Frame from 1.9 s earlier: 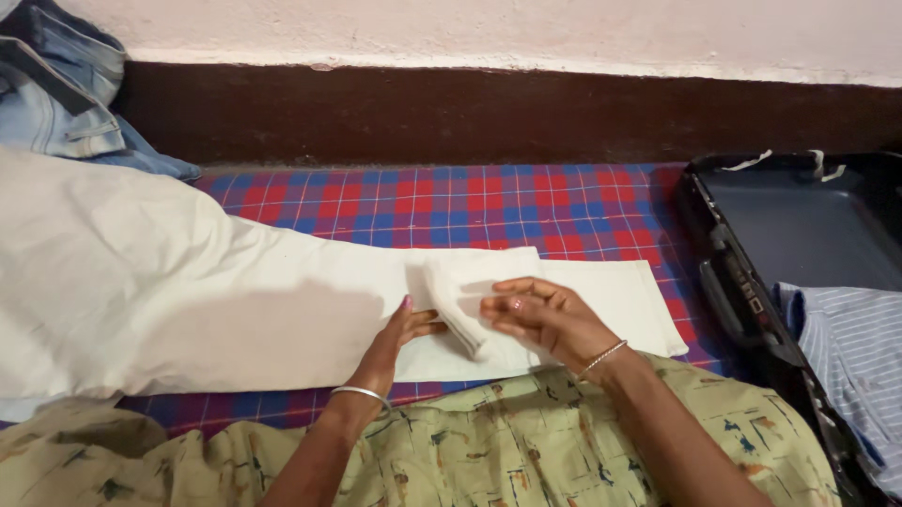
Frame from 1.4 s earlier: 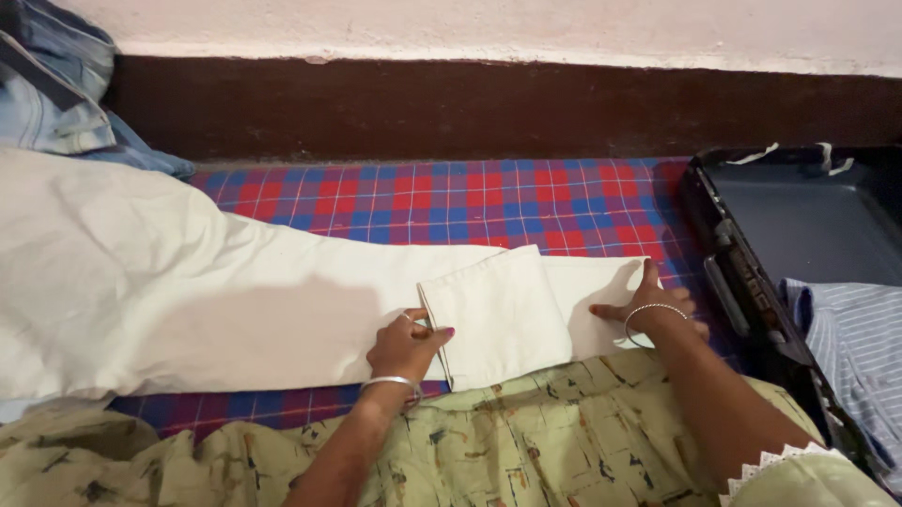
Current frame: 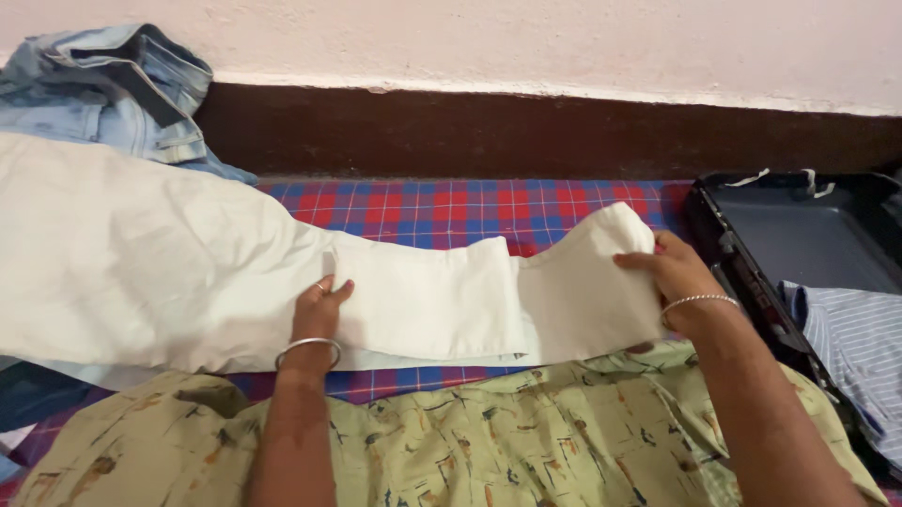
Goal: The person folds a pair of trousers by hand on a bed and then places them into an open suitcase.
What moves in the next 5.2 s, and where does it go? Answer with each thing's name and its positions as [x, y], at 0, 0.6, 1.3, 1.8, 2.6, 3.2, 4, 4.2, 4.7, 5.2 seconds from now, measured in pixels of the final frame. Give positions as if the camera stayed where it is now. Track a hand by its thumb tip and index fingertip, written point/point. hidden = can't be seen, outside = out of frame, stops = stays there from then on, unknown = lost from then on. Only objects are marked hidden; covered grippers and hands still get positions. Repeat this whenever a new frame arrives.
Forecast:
cream-white trousers: [275, 289] [212, 286] [263, 284] [347, 297] stops
left hand: [350, 280]/[343, 274] [318, 287]/[348, 298] [440, 298]/[432, 275] [473, 325]/[468, 315] [463, 322]/[460, 311] [458, 321]/[456, 309] [466, 316]/[463, 310] [463, 312]/[466, 307] [463, 316]/[459, 311] [466, 324]/[455, 306]
right hand: [617, 257]/[627, 241] [408, 271]/[433, 217] [568, 295]/[573, 287] [543, 323]/[556, 297] [494, 342]/[486, 317] [484, 338]/[479, 315] [482, 341]/[479, 320] [481, 337]/[478, 315] [482, 347]/[472, 317] [486, 345]/[478, 311]

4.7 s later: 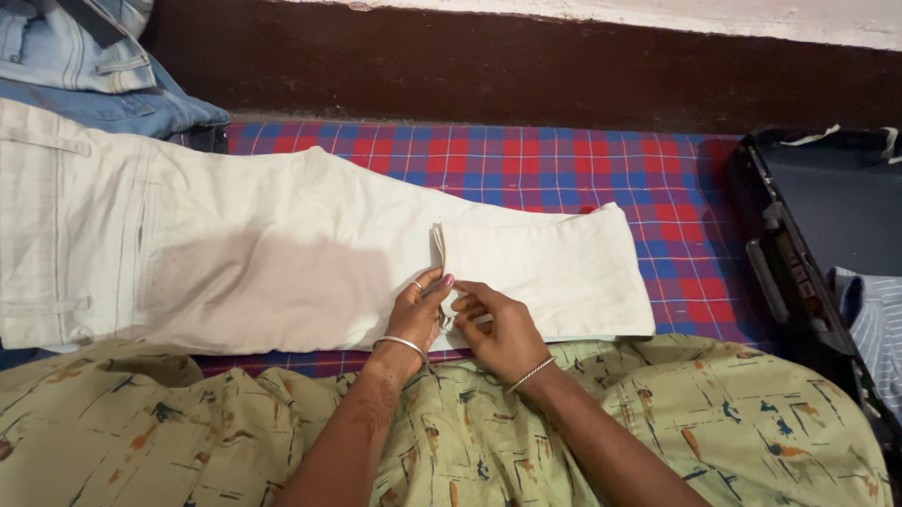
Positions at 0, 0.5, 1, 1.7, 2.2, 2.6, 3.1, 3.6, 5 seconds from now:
left hand: [449, 280]/[448, 274] [452, 289]/[443, 268] [415, 283]/[399, 245] [427, 304]/[399, 235] [423, 300]/[417, 257] [417, 302]/[415, 261] [408, 292]/[408, 242] [408, 297]/[408, 242] [412, 290]/[406, 247]
right hand: [464, 318]/[456, 283] [469, 316]/[462, 277] [501, 314]/[503, 274] [539, 258]/[567, 215] [528, 284]/[565, 243] [530, 306]/[572, 262] [531, 267]/[573, 225] [540, 249]/[584, 216] [445, 301]/[462, 251]

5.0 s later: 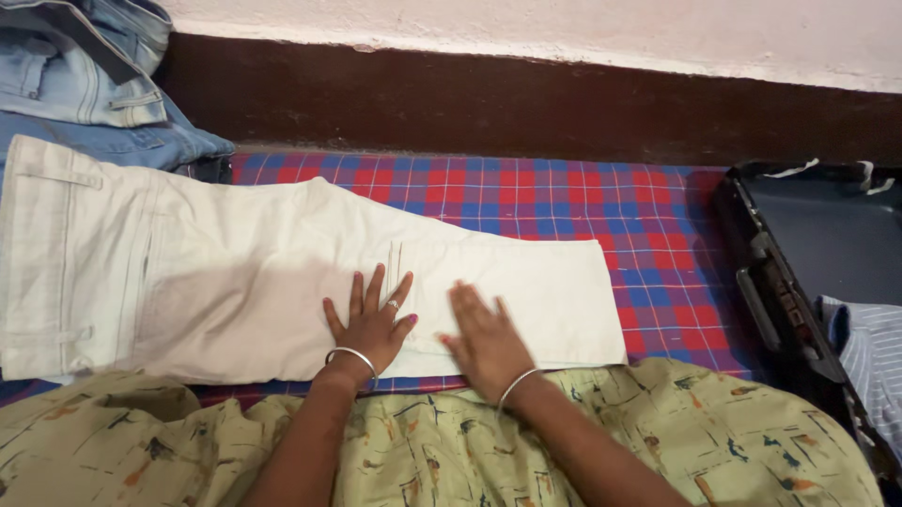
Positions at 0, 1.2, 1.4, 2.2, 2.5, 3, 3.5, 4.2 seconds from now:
left hand: [414, 320]/[408, 277] [415, 319]/[410, 277] [414, 320]/[410, 277] [418, 321]/[410, 279] [423, 320]/[409, 277] [419, 327]/[409, 278] [412, 315]/[407, 275] [393, 321]/[402, 275]
right hand: [447, 332]/[464, 282] [517, 290]/[535, 249] [537, 288]/[564, 246] [547, 300]/[607, 276] [543, 312]/[607, 291] [480, 325]/[553, 307] [375, 368]/[445, 319] [405, 320]/[409, 283]

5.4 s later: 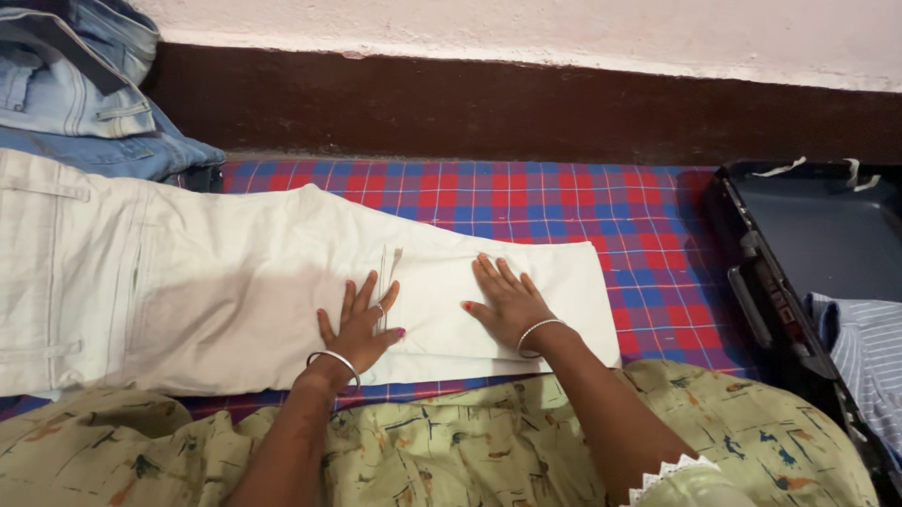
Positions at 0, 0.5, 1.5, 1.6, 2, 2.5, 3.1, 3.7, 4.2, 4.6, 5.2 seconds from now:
cream-white trousers: [307, 289] [307, 289] [439, 298] [448, 296] stops
left hand: [403, 337]/[397, 287] [403, 336]/[397, 288] [395, 299]/[391, 278] [385, 301]/[377, 274] [408, 331]/[393, 284] [408, 332]/[391, 284] [407, 335]/[390, 286] [408, 334]/[392, 286] [482, 351]/[470, 300] [504, 282]/[477, 244] [518, 304]/[507, 265]
right hand: [464, 304]/[476, 261] [536, 302]/[551, 259] [624, 278]/[667, 246] [550, 296]/[574, 277] [543, 316]/[543, 291] [490, 322]/[525, 266] [499, 315]/[524, 282] [489, 326]/[514, 273] [490, 328]/[508, 277] [504, 306]/[523, 263] [522, 298]/[534, 255]

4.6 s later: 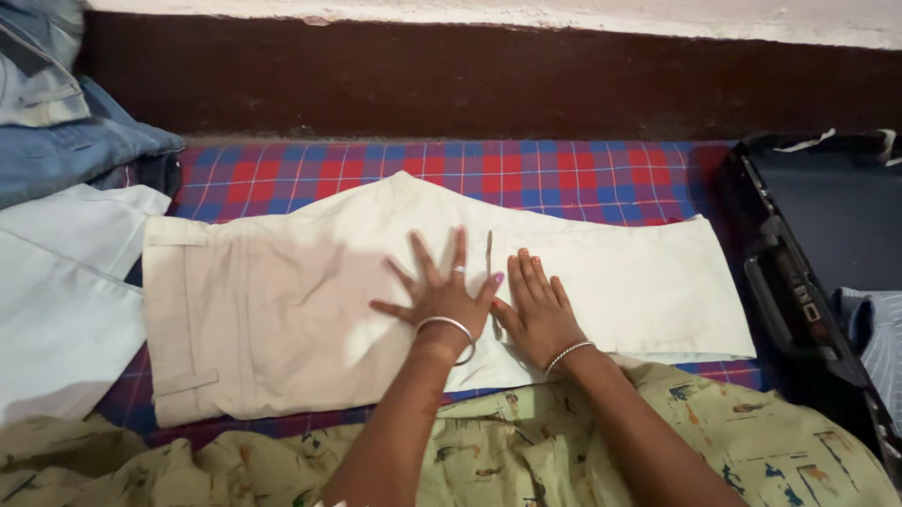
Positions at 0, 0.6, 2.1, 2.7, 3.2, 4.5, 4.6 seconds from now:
left hand: [493, 281]/[462, 238] [509, 304]/[497, 260] [381, 328]/[363, 276] [283, 291]/[232, 262] [324, 295]/[297, 253] [291, 269]/[252, 237] [289, 267]/[251, 236]
right hand: [495, 306]/[516, 257] [514, 297]/[527, 248] [503, 318]/[565, 288] [365, 341]/[396, 289] [323, 310]/[354, 248] [389, 237]/[430, 197] [398, 243]/[439, 203]

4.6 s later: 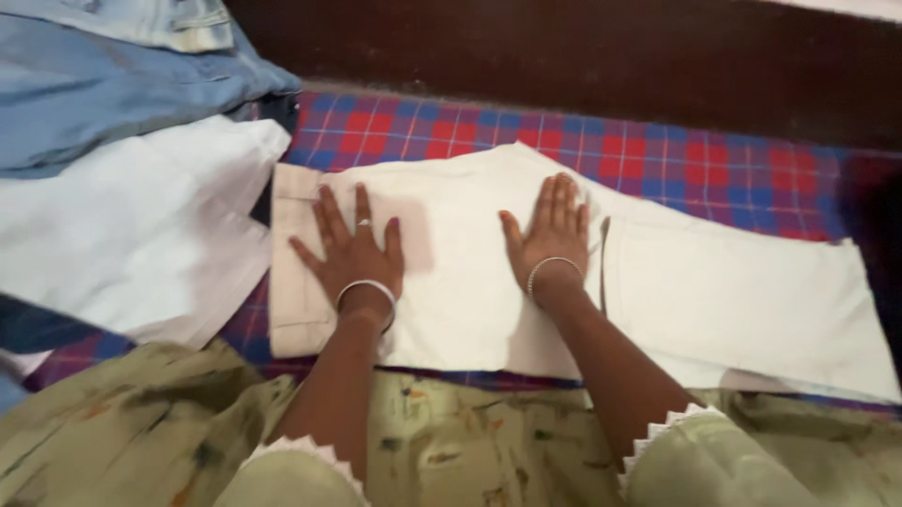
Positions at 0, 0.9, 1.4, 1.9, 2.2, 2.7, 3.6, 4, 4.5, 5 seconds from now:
cream-white trousers: [545, 273] [531, 273] [532, 291] [523, 267] [440, 261] [539, 280] [567, 263] [570, 265] [591, 277] [591, 277]
left hand: [393, 222]/[358, 185] [309, 261]/[234, 259] [325, 217]/[314, 236] [240, 132]/[256, 124] [35, 36]/[66, 14] [504, 82]/[486, 69] [562, 285]/[538, 234] [528, 320]/[513, 265] [541, 333]/[524, 272] [543, 333]/[511, 245]
right hand: [505, 213]/[551, 176] [515, 306]/[559, 262] [581, 293]/[575, 247] [581, 317]/[591, 284] [490, 309]/[504, 275] [528, 259]/[497, 265] [682, 277]/[683, 265] [708, 287]/[726, 267] [641, 291]/[683, 232] [586, 310]/[626, 260]

